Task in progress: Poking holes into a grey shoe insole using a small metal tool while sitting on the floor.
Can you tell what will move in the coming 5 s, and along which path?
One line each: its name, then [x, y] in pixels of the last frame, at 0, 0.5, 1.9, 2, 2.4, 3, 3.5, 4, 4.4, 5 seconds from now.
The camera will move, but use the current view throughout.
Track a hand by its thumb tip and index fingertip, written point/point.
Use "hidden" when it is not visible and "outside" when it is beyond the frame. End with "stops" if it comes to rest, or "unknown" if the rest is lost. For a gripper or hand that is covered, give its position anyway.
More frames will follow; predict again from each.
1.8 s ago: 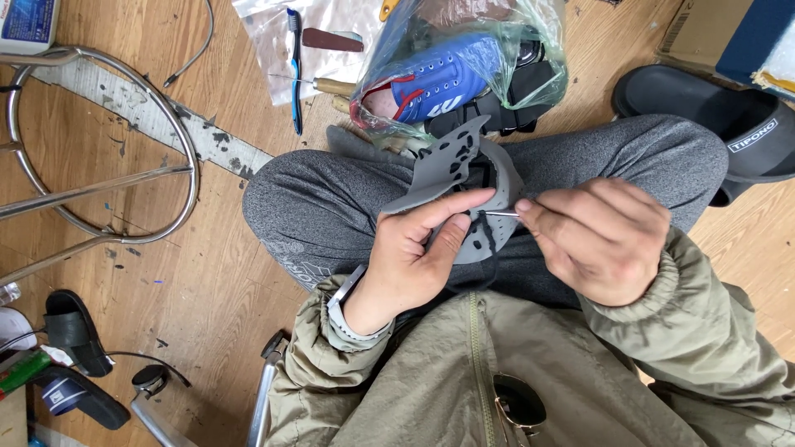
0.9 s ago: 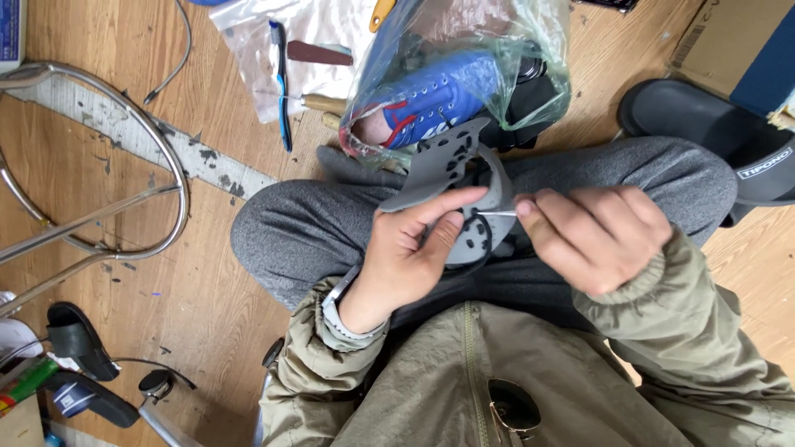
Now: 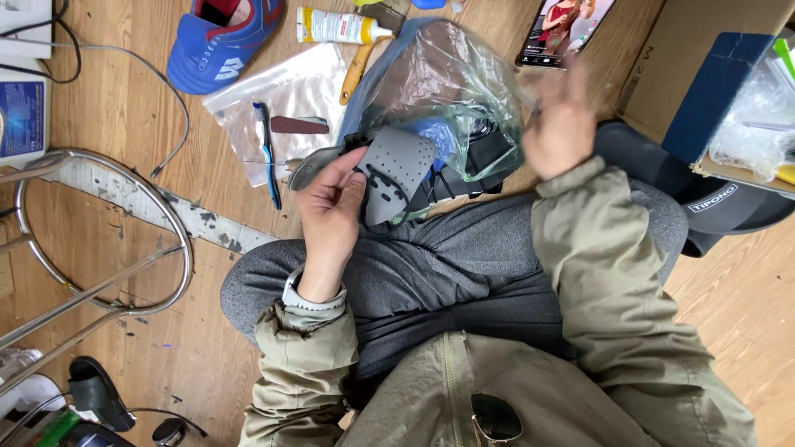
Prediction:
grey perforated insole with black lace: [379, 169] [382, 181] [394, 172] [394, 168] [404, 163] [408, 170] stops
thin metal poking tool: [537, 112] [479, 149] [435, 172] stops
left hand: [362, 180]/[365, 152] [366, 187]/[369, 160] [389, 187]/[394, 159] [391, 184]/[397, 157] [398, 182]/[406, 155] [403, 188]/[411, 160] stops
right hand: [552, 104]/[527, 74] [485, 147]/[476, 135] [448, 168]/[436, 167] [448, 167]/[436, 165] [445, 162]/[434, 160] [444, 164]/[435, 167] [437, 164]/[429, 165] [440, 163]/[432, 160] [444, 164]/[440, 172] [443, 163]/[434, 158]

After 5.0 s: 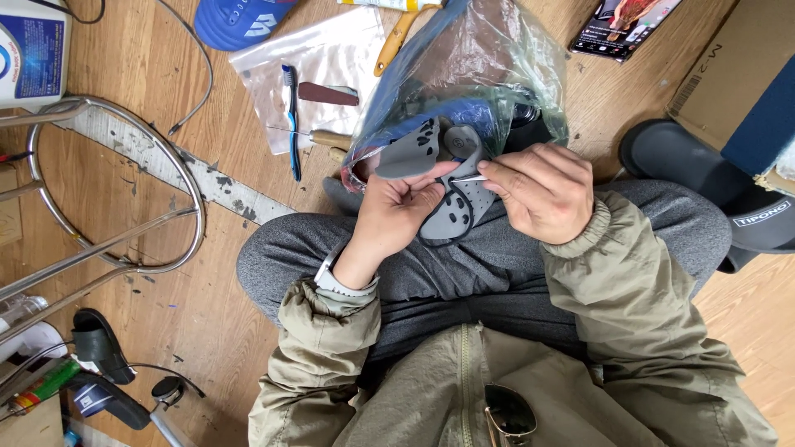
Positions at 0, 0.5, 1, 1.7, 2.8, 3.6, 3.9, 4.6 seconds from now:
grey perforated insole with black lace: [443, 170] [443, 170] [446, 234] [430, 331] [434, 344] [411, 314] [353, 210] [358, 199]
thin metal poking tool: [479, 178] [478, 179] [482, 243] [472, 362] [478, 353] [531, 281] [576, 133] [560, 88]
left hand: [439, 189]/[453, 162] [436, 189]/[454, 164] [438, 237]/[457, 216] [411, 354]/[462, 337] [419, 347]/[459, 338] [393, 303]/[424, 289] [328, 207]/[343, 178] [332, 204]/[334, 173]
right hand: [489, 173]/[479, 165] [487, 177]/[478, 169] [492, 246]/[483, 238] [485, 365]/[475, 358] [490, 358]/[476, 348] [520, 284]/[526, 277] [580, 124]/[585, 92] [576, 104]/[579, 52]

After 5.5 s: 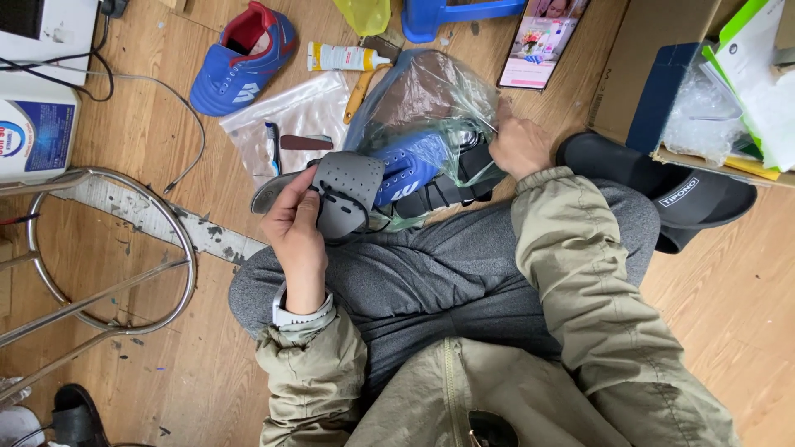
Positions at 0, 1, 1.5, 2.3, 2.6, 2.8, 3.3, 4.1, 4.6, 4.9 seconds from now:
grey perforated insole with black lace: [335, 191] [336, 189] [343, 190] [381, 271] [378, 272] [374, 270] [391, 287] [384, 270] [390, 277] [387, 277]
thin metal poking tool: [492, 129] [538, 94] [570, 70] [417, 274] [414, 277] [414, 278] [423, 290] stops
left hand: [313, 195]/[311, 167] [313, 199]/[314, 171] [320, 199]/[322, 170] [373, 279]/[385, 255] [370, 282]/[388, 257] [375, 285]/[392, 259] [385, 292]/[398, 272] [384, 284]/[401, 265] [390, 293]/[407, 276] [388, 292]/[405, 275]
right hand: [497, 134]/[504, 103] [548, 83]/[556, 29] [559, 71]/[562, 49] [424, 275]/[409, 255] [419, 275]/[409, 261] [418, 275]/[412, 265] [416, 286]/[421, 293] [426, 279]/[416, 270] [417, 279]/[426, 301] [442, 292]/[423, 279]

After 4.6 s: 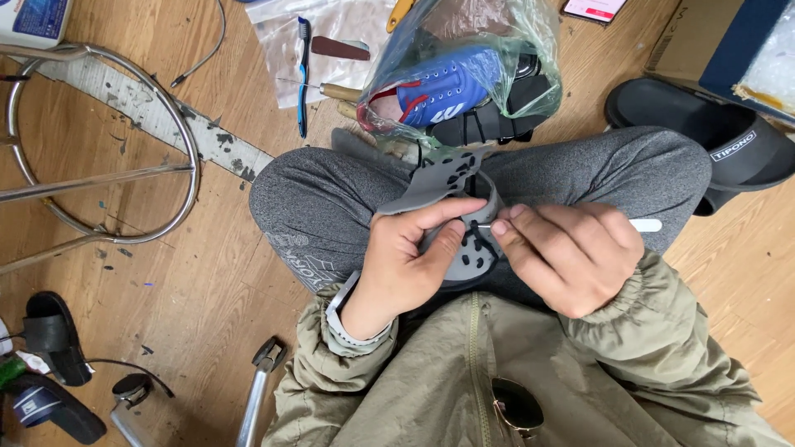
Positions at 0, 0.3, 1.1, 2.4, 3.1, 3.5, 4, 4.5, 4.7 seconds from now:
grey perforated insole with black lace: [457, 206] [454, 205] [457, 200] [475, 164] [471, 155] stops
thin metal poking tool: [502, 225] [500, 220] [503, 222] [496, 214] [489, 204] [489, 201] stops
left hand: [453, 224]/[480, 206] [451, 223]/[479, 204] [454, 220]/[482, 201] [467, 206]/[454, 166] [464, 206]/[445, 169] [465, 205]/[449, 170] stops
right hand: [503, 208]/[500, 237] [525, 226]/[497, 212] [511, 216]/[503, 229] [489, 223]/[495, 203] [487, 211]/[497, 206] [485, 207]/[495, 203] [486, 207]/[492, 195] [484, 200]/[492, 189] [488, 200]/[493, 190]

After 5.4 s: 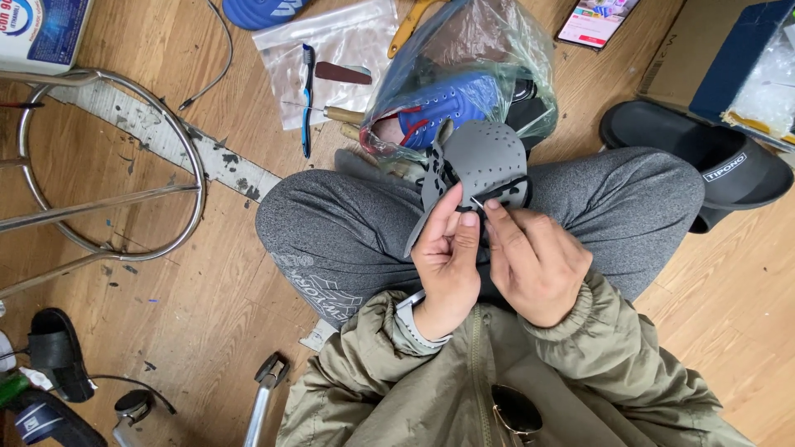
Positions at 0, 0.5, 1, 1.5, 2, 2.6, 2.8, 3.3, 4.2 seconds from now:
grey perforated insole with black lace: [472, 173] [474, 174] [476, 176] [477, 175] [480, 180] [464, 214] [464, 211] [456, 209] [459, 204]
thin metal poking tool: [484, 209] [486, 211] [490, 212] [498, 215] [501, 218] [509, 228] [505, 229] stops
left hand: [471, 221]/[459, 188] [472, 219]/[462, 186] [474, 223]/[465, 190] [478, 218]/[468, 186] [474, 216]/[464, 183] [456, 234]/[482, 209] [456, 234]/[482, 209] [453, 239]/[483, 217] [453, 234]/[483, 211]
right hand: [496, 216]/[487, 199] [491, 222]/[488, 206] [496, 220]/[493, 203] [497, 221]/[502, 210] [505, 228]/[503, 215] [527, 231]/[522, 218] [521, 233]/[513, 218] [512, 236]/[516, 233] [512, 236]/[510, 241]

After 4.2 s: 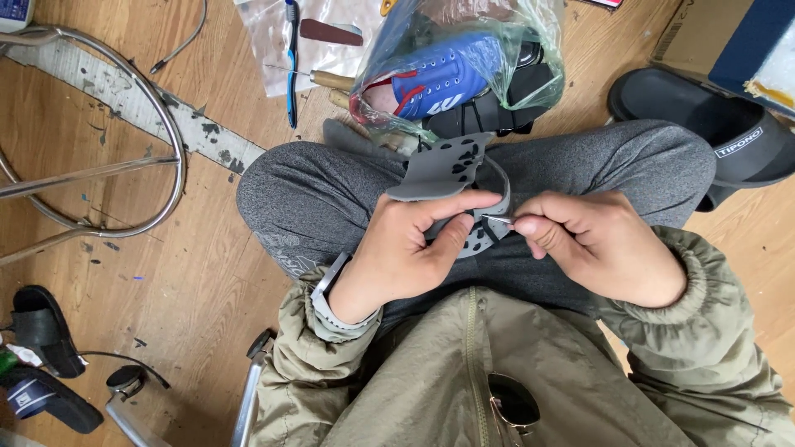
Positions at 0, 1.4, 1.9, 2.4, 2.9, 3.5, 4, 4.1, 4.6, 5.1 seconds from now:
grey perforated insole with black lace: [465, 191] [459, 183] [461, 184] [454, 176] [453, 176] [448, 172] [447, 172] [448, 173] [448, 170] [454, 176]
thin metal poking tool: [507, 220] [508, 207] [510, 209] [503, 209] [501, 204] [500, 201] [499, 200] [497, 206] [500, 199] [490, 209]
left hand: [457, 224]/[492, 200] [450, 215]/[483, 189] [453, 214]/[487, 191] [450, 212]/[485, 190] [450, 212]/[485, 190] [450, 199]/[486, 179] [449, 200]/[482, 181] [446, 208]/[475, 189] [447, 206]/[479, 184] [449, 214]/[483, 192]
right hand: [521, 226]/[519, 231] [508, 198]/[519, 190] [515, 197]/[522, 188] [510, 192]/[516, 178] [504, 208]/[514, 202] [509, 196]/[508, 181] [506, 204]/[507, 191] [514, 187]/[513, 176] [501, 188]/[512, 177] [502, 222]/[498, 217]

